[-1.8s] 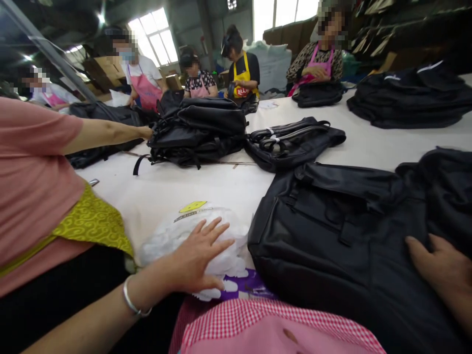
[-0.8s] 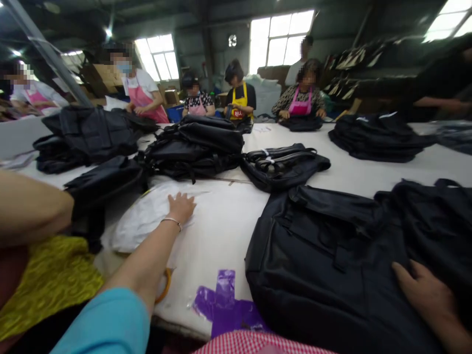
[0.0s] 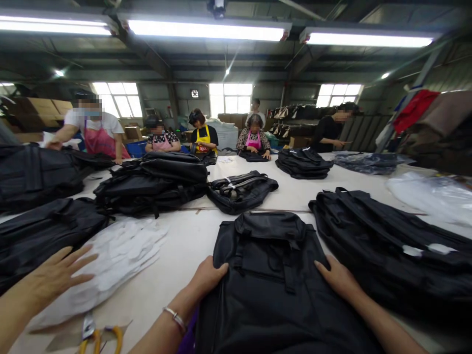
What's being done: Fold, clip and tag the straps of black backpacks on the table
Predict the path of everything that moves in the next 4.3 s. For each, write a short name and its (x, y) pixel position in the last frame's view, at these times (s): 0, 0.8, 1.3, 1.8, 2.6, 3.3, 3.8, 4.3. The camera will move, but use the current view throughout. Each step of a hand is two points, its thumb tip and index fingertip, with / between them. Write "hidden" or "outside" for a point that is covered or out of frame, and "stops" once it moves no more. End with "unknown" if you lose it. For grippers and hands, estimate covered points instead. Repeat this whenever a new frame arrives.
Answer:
black backpack with buckled flap: (264, 293) (220, 263) (226, 239) (223, 272) (224, 277) (225, 258) (225, 257) (226, 261)
left hand: (227, 263)/(220, 265) (182, 253)/(174, 258) (195, 225)/(188, 229) (182, 255)/(174, 261) (171, 272)/(165, 273) (217, 243)/(225, 241) (224, 231)/(228, 233) (226, 226)/(228, 226)
right hand: (318, 261)/(320, 258) (256, 233)/(258, 227) (254, 212)/(257, 210) (264, 241)/(267, 237) (291, 268)/(294, 268) (231, 239)/(229, 233) (231, 238)/(227, 239) (229, 247)/(225, 244)

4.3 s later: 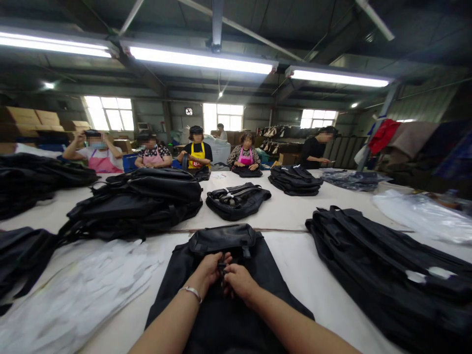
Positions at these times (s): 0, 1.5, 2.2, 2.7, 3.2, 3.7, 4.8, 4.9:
black backpack with buckled flap: (223, 297) (228, 316) (227, 316) (226, 315) (227, 321) (227, 319) (231, 318) (231, 318)
left hand: (223, 252)/(225, 251) (229, 251)/(231, 255) (233, 250)/(236, 255) (230, 245)/(232, 250) (227, 257)/(232, 262) (234, 254)/(238, 259) (220, 265)/(219, 265) (224, 269)/(223, 267)
right hand: (227, 279)/(223, 275) (232, 296)/(236, 313) (238, 319)/(249, 339) (240, 306)/(249, 329) (247, 330)/(254, 344) outside (244, 272)/(243, 279) (237, 260)/(237, 268)

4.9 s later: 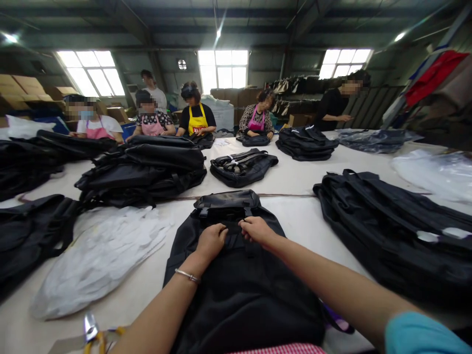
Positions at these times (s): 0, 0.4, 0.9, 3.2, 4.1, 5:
black backpack with buckled flap: (236, 270) (234, 266) (233, 263) (221, 259) (233, 261) (229, 258)
left hand: (228, 232)/(227, 230) (228, 225)/(233, 219) (226, 226)/(232, 211) unknown
right hand: (241, 224)/(241, 231) (232, 223)/(231, 227) (231, 219)/(232, 221) (216, 243)/(224, 258) (250, 191)/(247, 188) (225, 208)/(224, 210)

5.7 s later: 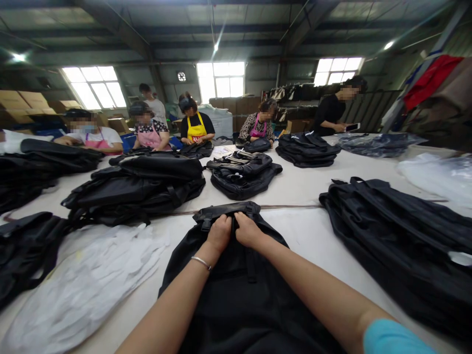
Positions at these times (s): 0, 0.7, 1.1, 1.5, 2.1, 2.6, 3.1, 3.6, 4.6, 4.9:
black backpack with buckled flap: (232, 283) (231, 263) (232, 261) (233, 263) (232, 277) (234, 279) (236, 277) (238, 276) (238, 283) (237, 284)
right hand: (238, 230)/(232, 216) (241, 232)/(237, 229) (240, 233)/(233, 224) (234, 229)/(235, 222) (236, 233)/(235, 227) (238, 225)/(234, 219) (261, 209)/(258, 206) (259, 213)/(257, 213) (257, 217)/(258, 220) (256, 219)/(255, 216)

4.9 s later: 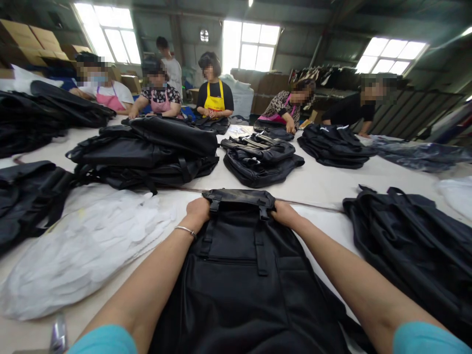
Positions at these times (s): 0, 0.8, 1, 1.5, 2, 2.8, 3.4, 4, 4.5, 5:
black backpack with buckled flap: (240, 273) (241, 268) (240, 267) (241, 266) (237, 259) (239, 256) (241, 267) (246, 305) (238, 310) (236, 293)
left hand: (213, 208)/(210, 208) (213, 206)/(207, 203) (213, 208)/(207, 204) (208, 201)/(204, 203) (208, 196)/(213, 194) (207, 194)/(208, 195) (201, 196)/(200, 194) (212, 256)/(203, 256) (201, 257)/(203, 258) (219, 205)/(218, 215)
right hand: (270, 212)/(269, 207) (269, 207)/(267, 204) (260, 209)/(262, 201) (272, 203)/(269, 205) (268, 198)/(262, 191) (267, 194)/(264, 195) (271, 200)/(269, 195) (233, 256)/(229, 258) (205, 247)/(207, 257) (205, 256)/(202, 264)

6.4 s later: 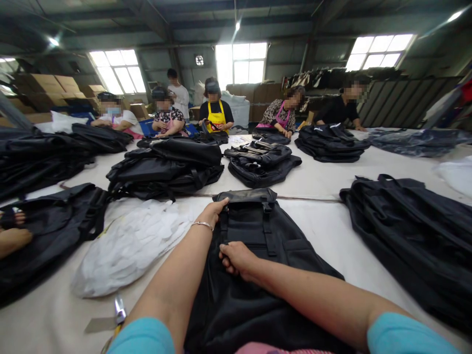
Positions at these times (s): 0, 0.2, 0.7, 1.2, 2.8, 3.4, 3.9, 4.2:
black backpack with buckled flap: (254, 267) (256, 267) (254, 266) (258, 268) (254, 272) (256, 269) (264, 271) (264, 274)
left hand: (230, 199)/(229, 207) (228, 201)/(228, 205) (223, 199)/(222, 202) (224, 201)/(221, 204) (265, 208)/(263, 218) (268, 205)/(262, 209) (265, 208)/(257, 209) (266, 211)/(258, 211)

